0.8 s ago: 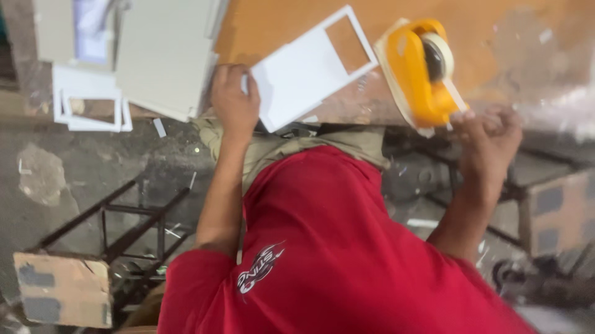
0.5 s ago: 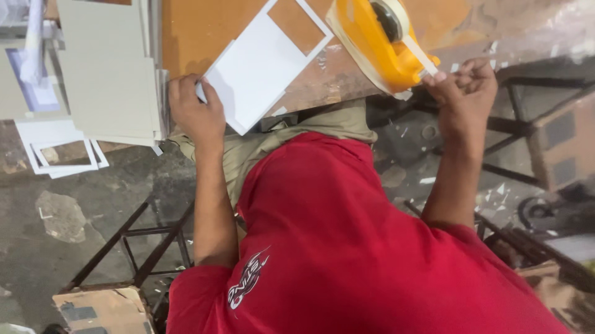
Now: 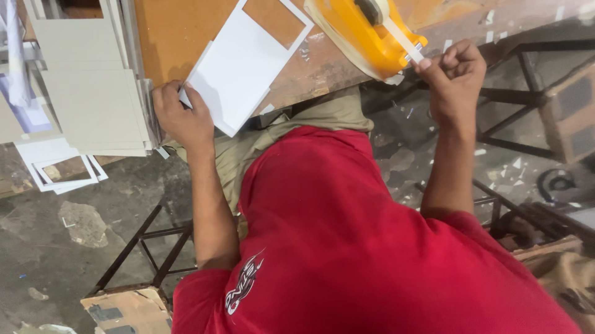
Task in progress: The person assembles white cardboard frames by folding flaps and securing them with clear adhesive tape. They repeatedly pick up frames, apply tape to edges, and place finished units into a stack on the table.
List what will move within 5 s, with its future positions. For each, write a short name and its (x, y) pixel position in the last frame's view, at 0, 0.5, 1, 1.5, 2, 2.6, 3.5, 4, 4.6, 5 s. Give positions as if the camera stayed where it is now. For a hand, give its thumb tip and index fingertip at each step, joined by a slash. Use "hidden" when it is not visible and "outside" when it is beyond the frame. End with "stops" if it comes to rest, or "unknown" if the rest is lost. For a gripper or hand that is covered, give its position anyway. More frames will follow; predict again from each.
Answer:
white cardboard frame with window: (246, 59) (246, 59) (246, 59) (246, 59) (246, 59) (246, 59) (246, 59) (246, 59) (258, 45) (259, 41)
short strip of adhesive tape: (410, 50) (414, 54) (423, 61) (449, 30) (471, 25) (476, 33) (479, 28) (431, 26) (364, 23) (309, 31)
short strip of adhesive tape: hidden hidden hidden (413, 46) (429, 42) (440, 46) (436, 51) (480, 36) (330, 63) (327, 56)
left hand: (186, 86)/(181, 84) (186, 85)/(182, 83) (188, 85)/(185, 84) (194, 83)/(190, 81) (208, 83)/(204, 82) (208, 96)/(205, 94) (209, 81)/(204, 76) (209, 78)/(205, 73) (230, 69)/(211, 51) (221, 63)/(218, 48)
right hand: (424, 60)/(447, 59) (419, 60)/(440, 64) (431, 61)/(437, 70) (429, 59)/(430, 49) (437, 56)/(443, 55) (447, 65)/(452, 56) (444, 62)/(485, 20) (482, 42)/(514, 18) (337, 72)/(357, 44) (280, 83)/(296, 41)

